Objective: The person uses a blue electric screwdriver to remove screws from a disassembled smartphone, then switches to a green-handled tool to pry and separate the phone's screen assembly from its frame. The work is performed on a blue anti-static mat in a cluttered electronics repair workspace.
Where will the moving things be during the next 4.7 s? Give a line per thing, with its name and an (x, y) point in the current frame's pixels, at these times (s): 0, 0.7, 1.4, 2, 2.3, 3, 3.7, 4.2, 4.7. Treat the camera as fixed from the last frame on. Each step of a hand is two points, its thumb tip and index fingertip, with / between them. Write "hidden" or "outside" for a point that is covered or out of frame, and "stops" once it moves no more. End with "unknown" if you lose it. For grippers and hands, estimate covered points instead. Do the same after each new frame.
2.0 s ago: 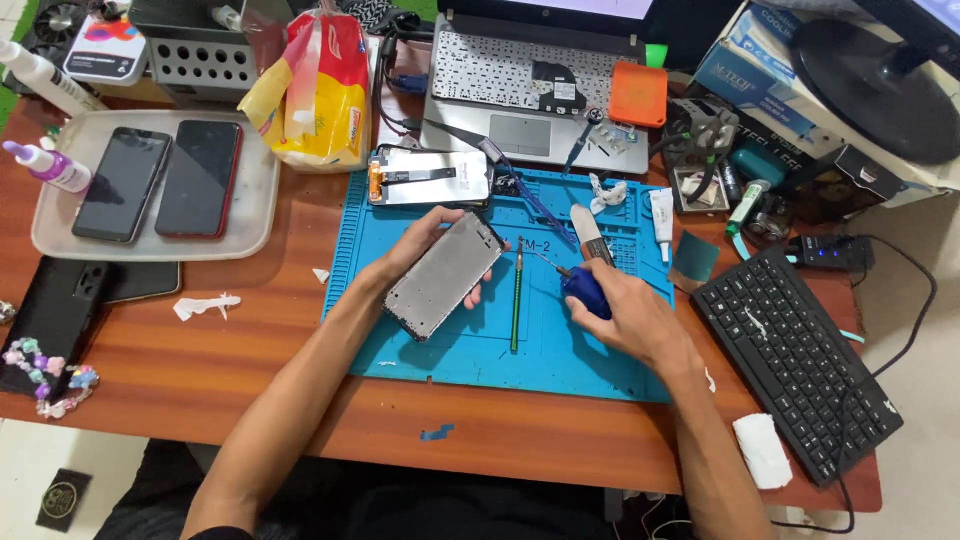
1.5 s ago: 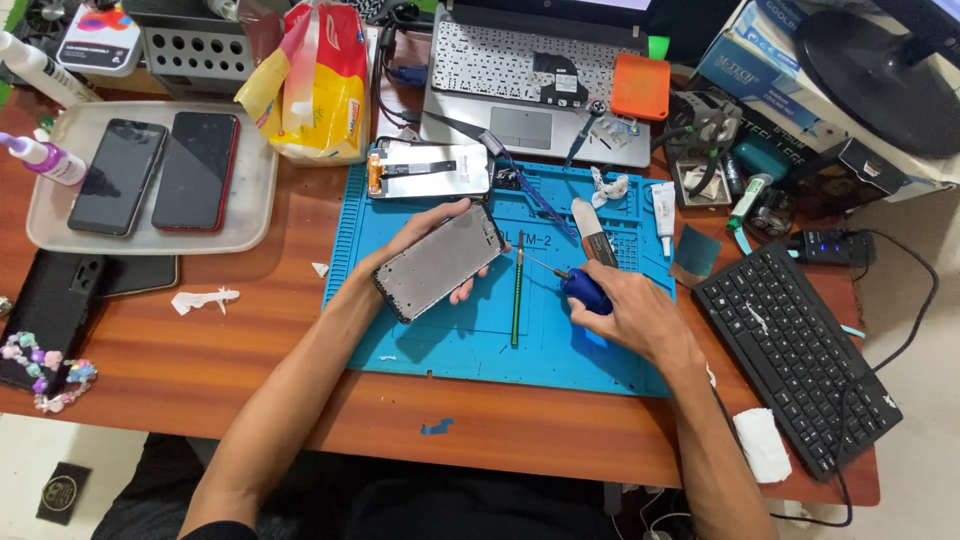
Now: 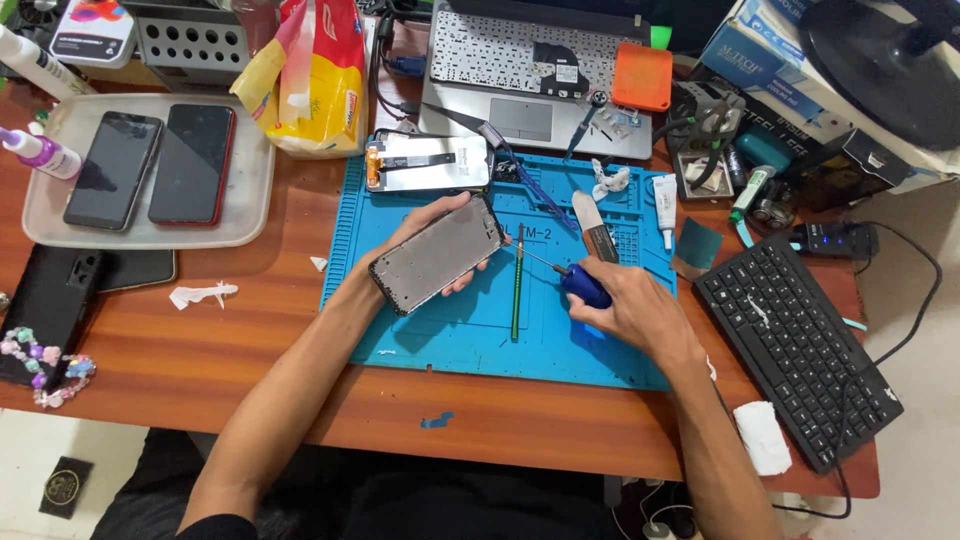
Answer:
silver smartphone frame: (437, 253) (436, 254) (438, 253) (440, 254) (442, 255) (438, 242) (435, 248) (441, 264) (453, 277)
blue electric screwdriver: (594, 291) (593, 295) (593, 291) (589, 297) (589, 299) (635, 256) (618, 258) (606, 266) (590, 287)
left hand: (466, 191)/(492, 249) (465, 193)/(500, 244) (462, 193)/(502, 242) (461, 192)/(504, 236) (463, 192)/(505, 235) (448, 180)/(497, 221) (454, 186)/(504, 227) (470, 203)/(515, 256) (482, 221)/(526, 268)
right hand: (565, 299)/(576, 276) (564, 304)/(573, 280) (566, 298)/(573, 275) (560, 306)/(568, 278) (560, 307)/(568, 279) (613, 257)/(639, 226) (594, 263)/(612, 223) (584, 268)/(592, 231) (561, 297)/(567, 271)

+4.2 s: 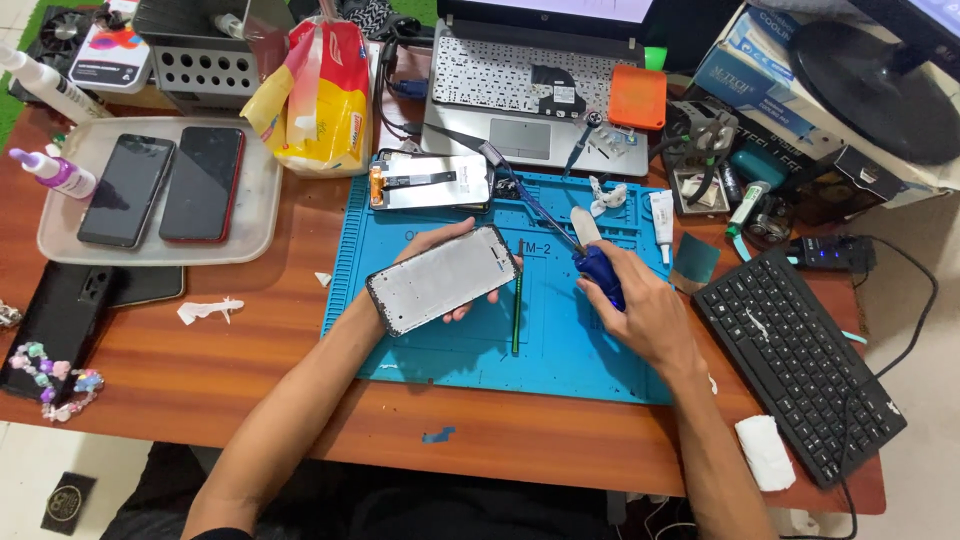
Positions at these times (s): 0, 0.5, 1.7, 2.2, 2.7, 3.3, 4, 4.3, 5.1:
silver smartphone frame: (442, 279) (455, 292) (497, 265) (450, 222) (451, 215) stops
blue electric screwdriver: (605, 280) (590, 301) (598, 292) (604, 285) (596, 302) stops
left hand: (471, 220)/(515, 271) (483, 238)/(526, 282) (573, 280)/(558, 267) (488, 249)/(493, 212) (489, 235)/(480, 212) (498, 230)/(483, 211) (494, 232)/(477, 207) stops
right hand: (584, 282)/(591, 246) (561, 311)/(566, 285) (564, 289)/(573, 273) (589, 294)/(598, 268) (571, 305)/(580, 284) (565, 305)/(577, 290) stops

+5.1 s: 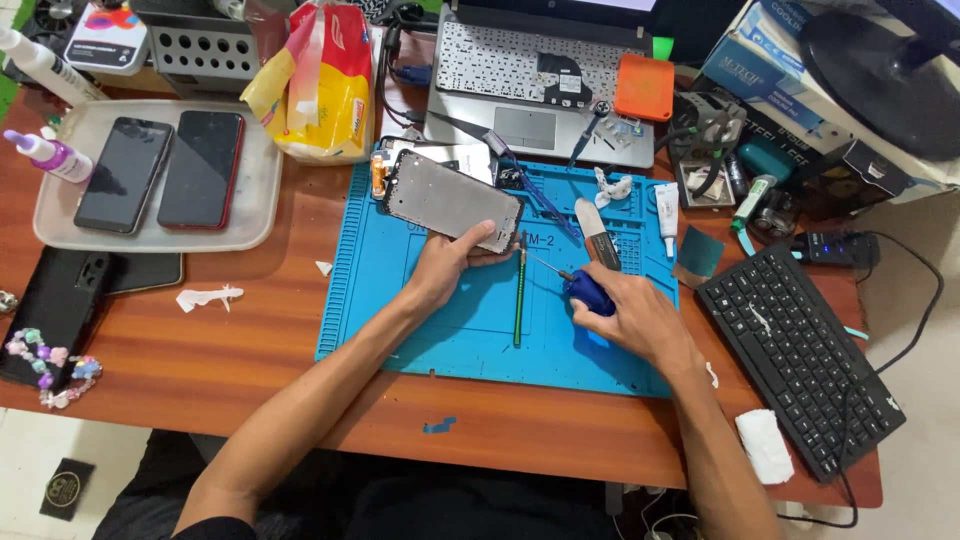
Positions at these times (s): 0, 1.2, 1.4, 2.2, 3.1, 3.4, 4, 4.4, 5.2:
blue electric screwdriver: (597, 299) (598, 299) (597, 300) (595, 298) (595, 298) (610, 282) (649, 262) (649, 261) (670, 258)
left hand: (494, 225)/(474, 196) (495, 225)/(480, 197) (492, 225)/(480, 199) (496, 224)/(477, 198) (494, 225)/(477, 202) (492, 226)/(480, 199) (493, 227)/(487, 203) (495, 226)/(487, 200) (494, 229)/(492, 206)
right hand: (572, 301)/(577, 285) (573, 302)/(579, 283) (571, 302)/(577, 283) (572, 304)/(579, 287) (569, 304)/(578, 285) (586, 287)/(602, 264) (626, 262)/(661, 235) (626, 257)/(653, 231) (652, 241)/(678, 224)

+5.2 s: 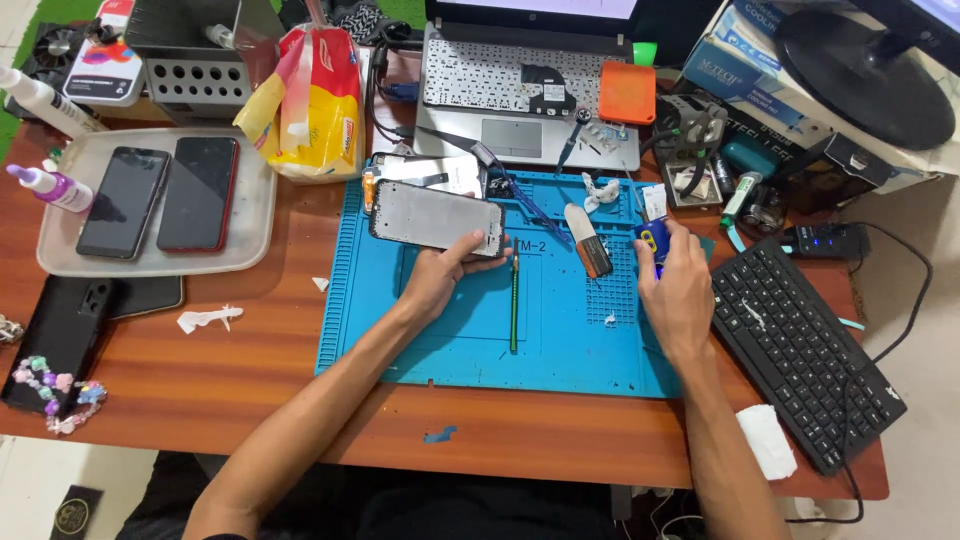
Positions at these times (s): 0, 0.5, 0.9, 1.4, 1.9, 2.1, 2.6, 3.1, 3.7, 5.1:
silver smartphone frame: (438, 219) (436, 219) (438, 219) (436, 221) (434, 227) (435, 231) (434, 231) (437, 230) (432, 235) (436, 250)
green-handled pry tool: (514, 300) (514, 300) (514, 300) (514, 300) (514, 300) (516, 295) (532, 296) (531, 291) (549, 291) (529, 316)
left hand: (484, 237)/(482, 216) (481, 236)/(487, 219) (480, 232)/(493, 221) (480, 232)/(489, 210) (481, 239)/(486, 223) (488, 238)/(492, 224) (491, 233)/(496, 227) (497, 233)/(494, 220) (479, 239)/(489, 226) (484, 243)/(498, 231)
right hand: (640, 242)/(665, 225) (624, 245)/(655, 219) (535, 401)/(502, 392) (458, 532)/(476, 523) (518, 295)/(523, 273) (506, 295)/(517, 269) (530, 301)/(531, 280) (533, 298)/(533, 280) (555, 271)/(528, 256) (513, 291)/(514, 292)

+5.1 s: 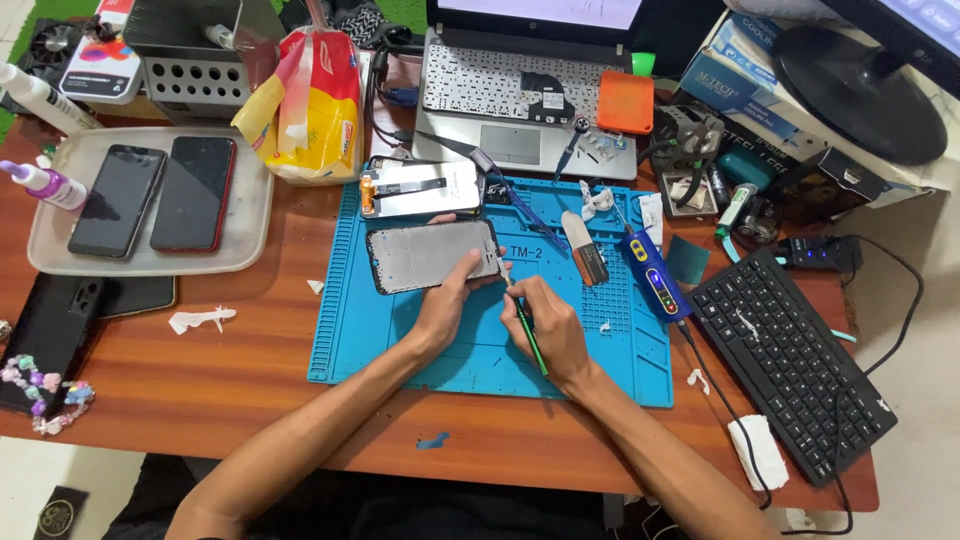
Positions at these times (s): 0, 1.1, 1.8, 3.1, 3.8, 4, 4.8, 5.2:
silver smartphone frame: (432, 255) (434, 258) (435, 259) (462, 250) (457, 262) (456, 261) (457, 269) (461, 274)
green-handled pry tool: (523, 322) (524, 328) (527, 326) (540, 313) stops
left hand: (480, 249)/(494, 237) (509, 226)/(502, 245) (510, 231)/(504, 240) (455, 231)/(453, 196) (477, 295)/(477, 232) (483, 289)/(488, 247) (483, 292)/(489, 256) (480, 303)/(490, 261)
right hand: (508, 298)/(509, 299) (504, 301)/(508, 300) (510, 297)/(513, 297) (522, 290)/(525, 292) (522, 288)/(523, 292) (520, 290)/(523, 293) (520, 297)/(524, 302) (524, 297)/(530, 302)

